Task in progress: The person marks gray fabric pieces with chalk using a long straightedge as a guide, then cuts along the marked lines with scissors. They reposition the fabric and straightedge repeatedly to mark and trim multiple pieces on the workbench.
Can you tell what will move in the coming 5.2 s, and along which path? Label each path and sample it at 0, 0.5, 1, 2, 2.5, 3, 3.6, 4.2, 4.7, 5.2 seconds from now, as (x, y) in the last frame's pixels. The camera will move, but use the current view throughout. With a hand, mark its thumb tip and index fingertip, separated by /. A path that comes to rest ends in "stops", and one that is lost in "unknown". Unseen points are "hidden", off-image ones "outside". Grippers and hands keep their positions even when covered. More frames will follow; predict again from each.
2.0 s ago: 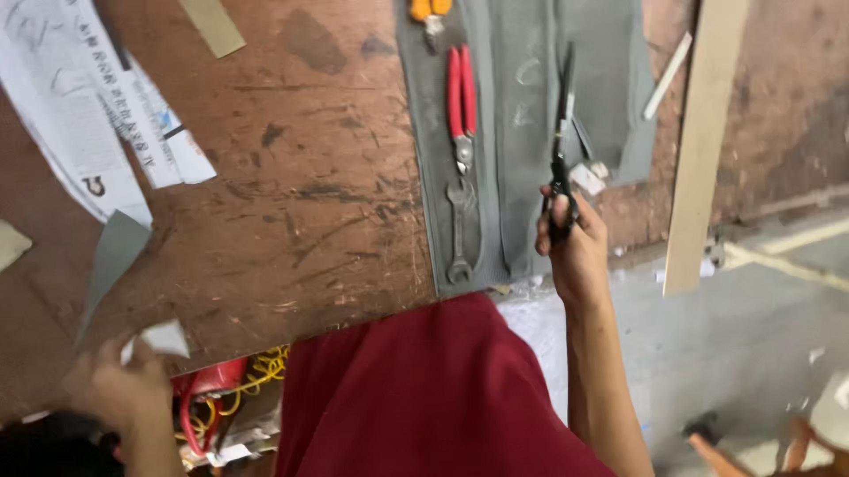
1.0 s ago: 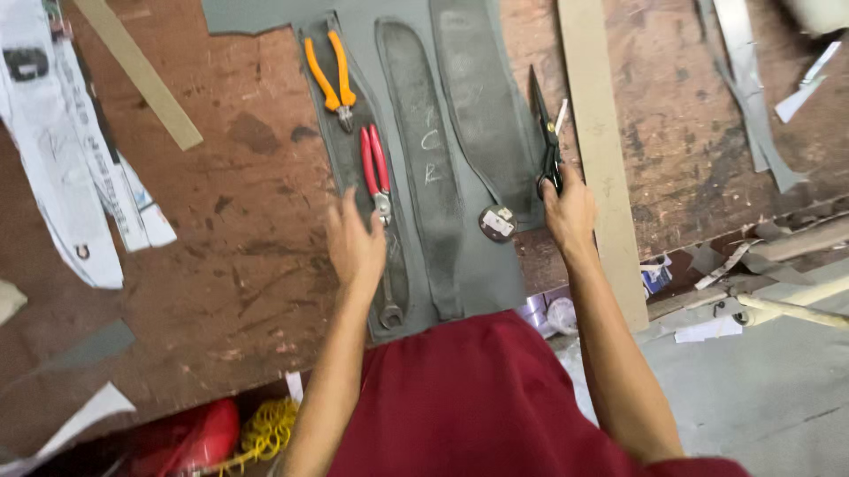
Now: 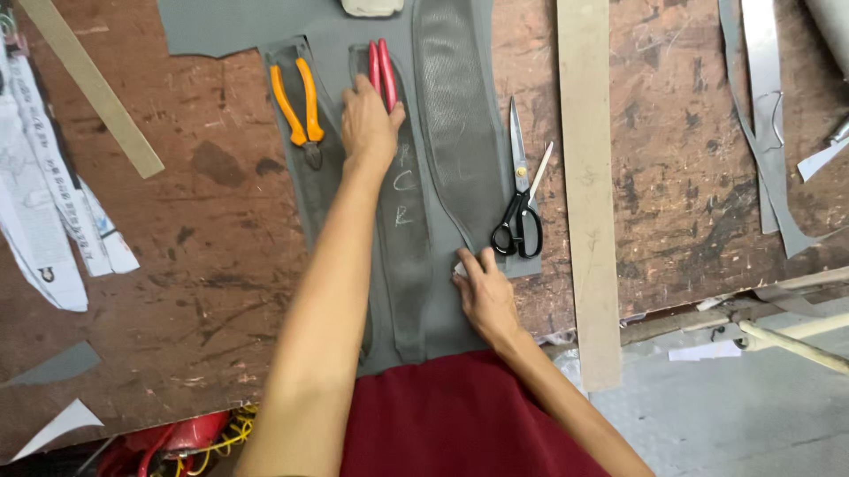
red-handled cutters: (383, 80) (384, 126) stops
orange-handled pliers: (300, 113) (300, 113) (300, 113) (300, 113) (300, 113) (300, 113) (300, 113) (300, 113) (114, 259) (230, 322)
steel wrench: (348, 320) (348, 320) (348, 320) (348, 320) (363, 291) (407, 246) (406, 216) stops
round metal weight: (463, 269) (429, 259) (395, 263) (414, 294) stops
dark gray pattern piece marked FR: (314, 192) (314, 192) (314, 192) (314, 192) (314, 192) (314, 192) (351, 219) (343, 203) (243, 272) (281, 194)
cut gray fabric strip: hidden hidden hidden hidden hidden hidden (342, 246) (343, 250) (214, 280) (263, 227)
left hand: (400, 103)/(367, 84) (408, 298)/(405, 268) (412, 358)/(409, 304) (278, 268)/(264, 245) (314, 128)/(291, 106) (334, 152)/(304, 123) (319, 70)/(285, 41) (292, 66)/(277, 44) (110, 228)/(81, 207) (230, 347)/(232, 345)
right hand: (458, 276)/(460, 251) (430, 255)/(430, 247) (405, 271)/(395, 254) (379, 319)/(377, 299) (369, 304)/(389, 296) (423, 237)/(429, 221) (379, 330)/(402, 304) (381, 326)/(406, 316) (376, 318)/(385, 306) unknown

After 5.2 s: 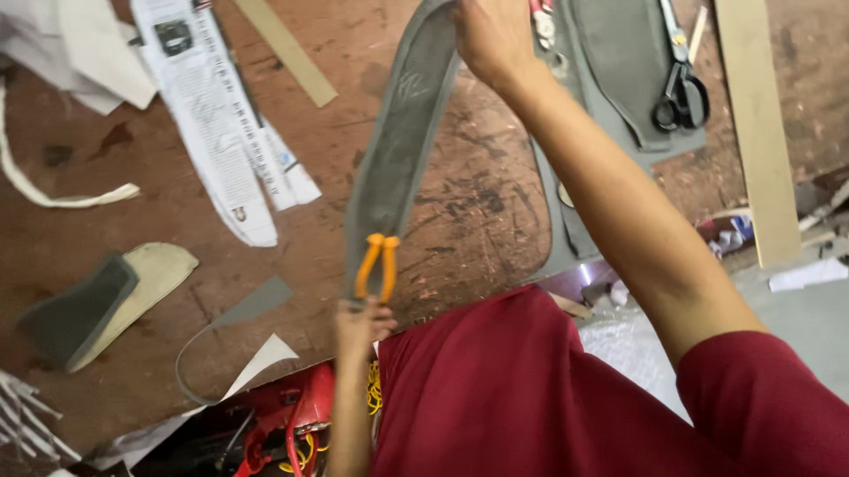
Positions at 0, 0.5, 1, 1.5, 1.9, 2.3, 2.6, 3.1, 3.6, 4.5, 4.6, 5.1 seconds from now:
orange-handled pliers: (379, 262) (408, 260) (412, 255) (500, 187) (498, 183) (505, 194) (505, 194) (496, 184) (498, 201) stops
white marking pencil: (698, 33) (698, 33) (698, 33) (698, 33) (698, 33) (698, 33) hidden hidden hidden (658, 84) (556, 190) (455, 269)
dark gray pattern piece marked FR: (402, 139) (412, 137) (412, 128) (416, 142) (417, 141) (418, 139) (355, 154) (345, 188) stops
left hand: (369, 297)/(366, 299) (349, 244)/(338, 233) (390, 193)/(372, 173) (392, 176)/(378, 168) (395, 169)/(374, 158) (388, 165)/(384, 163) (327, 176)/(323, 180) (442, 227)/(423, 180) (411, 229)/(409, 200) (421, 292)/(415, 221) (422, 290)/(417, 219) (421, 294)/(419, 215)

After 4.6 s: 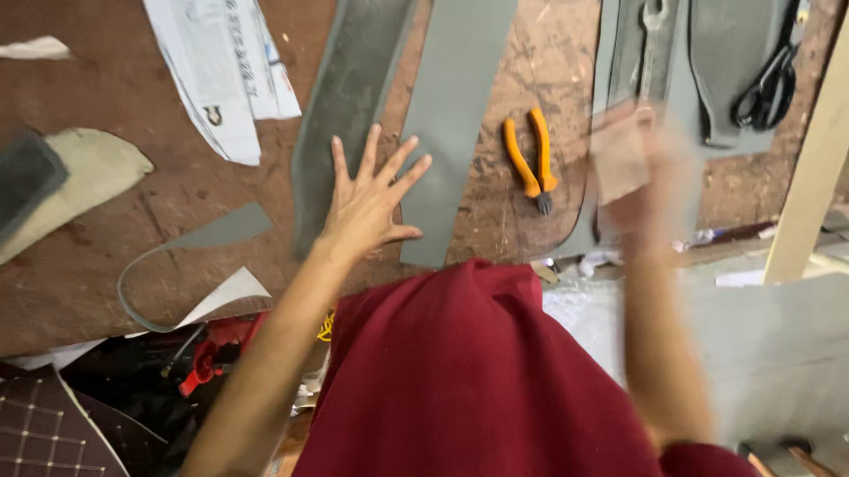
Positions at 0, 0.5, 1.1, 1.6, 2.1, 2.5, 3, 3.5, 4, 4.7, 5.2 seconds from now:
white marking pencil: (621, 166) (465, 228) (452, 225) (458, 235) (472, 242) (448, 256) (449, 254) (449, 257) (450, 260) (465, 273) (498, 279)
left hand: (419, 241)/(428, 158) (415, 243)/(432, 154) (417, 240)/(434, 152) (418, 241)/(434, 153) (418, 240)/(434, 157) (417, 251)/(438, 173) (417, 252)/(439, 173) (418, 255)/(440, 173) (417, 254)/(439, 172) (418, 254)/(450, 188) (419, 256)/(447, 182)
right hand: (593, 135)/(596, 125) (453, 216)/(443, 201) (442, 216)/(438, 205) (449, 223)/(445, 212) (457, 231)/(454, 219) (441, 245)/(437, 233) (441, 242)/(437, 230) (440, 241)/(436, 232) (442, 247)/(438, 239) (455, 257)/(451, 249) (488, 260)/(481, 255)

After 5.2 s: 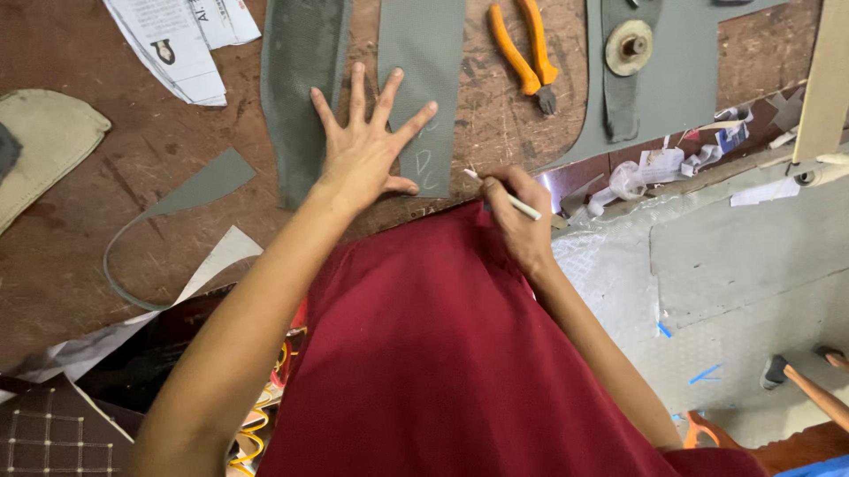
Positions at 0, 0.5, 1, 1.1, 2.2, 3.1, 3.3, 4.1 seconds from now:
white marking pencil: (505, 196) (537, 183) (587, 209) (587, 214) (619, 176) (515, 168) (533, 169) (615, 77)
cut gray fabric strip: (422, 60) (422, 60) (440, 13) outside hidden hidden hidden hidden
left hand: (417, 195)/(433, 105) outside (412, 38)/outside (411, 35)/outside outside unknown
right hand: (491, 183)/(483, 180) (535, 174)/(511, 163) (564, 206)/(543, 184) (567, 209)/(546, 187) (603, 167)/(587, 147) (516, 189)/(495, 161) (533, 187)/(513, 155) (600, 90)/(592, 67)

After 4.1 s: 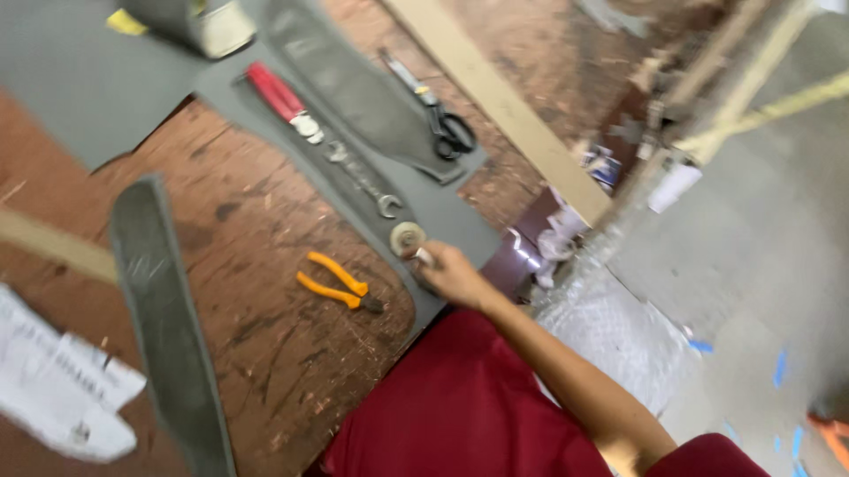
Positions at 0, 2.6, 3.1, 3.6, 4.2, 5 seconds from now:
white marking pencil: (422, 256) (449, 278) (464, 299) (464, 295) (454, 288) (408, 244)
right hand: (417, 269)/(403, 258) (431, 284)/(446, 281) (445, 306)/(453, 287) (451, 300)/(450, 286) (448, 295)/(439, 281) (410, 258)/(396, 238)

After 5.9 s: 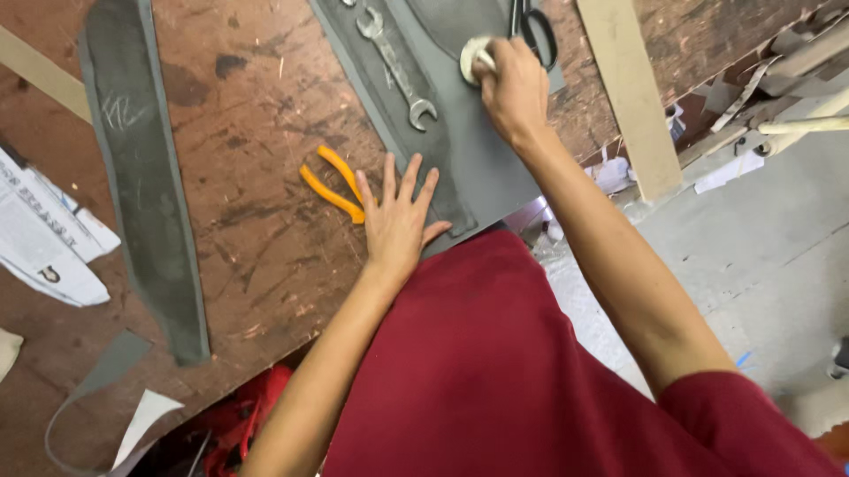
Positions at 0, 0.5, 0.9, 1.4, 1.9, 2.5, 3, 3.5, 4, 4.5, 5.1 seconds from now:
red-handled cutters: outside outside outside outside outside outside outside outside (353, 23) (353, 23) hidden
steel wrench: (397, 69) (400, 86) (432, 173) stops
round metal weight: (479, 60) (484, 69) (484, 69) (484, 69) (481, 61) (389, 68) stops
white marking pencil: (486, 60) (419, 104) (460, 187) (495, 199) (495, 84) (399, 78) outside outside (439, 26) (482, 167) (492, 202)
left hand: (448, 229)/(434, 170) (450, 232)/(415, 164) (445, 237)/(413, 161) (432, 218)/(412, 165) (394, 128)/(374, 82) (395, 133)/(372, 90) outside outside unknown
right hand: (481, 66)/(488, 48) (413, 122)/(433, 113) (443, 201)/(461, 193) (481, 201)/(479, 194) (481, 98)/(493, 59) (396, 86)/(394, 59) outside (336, 13)/outside (418, 28)/(421, 1) (469, 169)/(472, 137) (472, 216)/(480, 174)

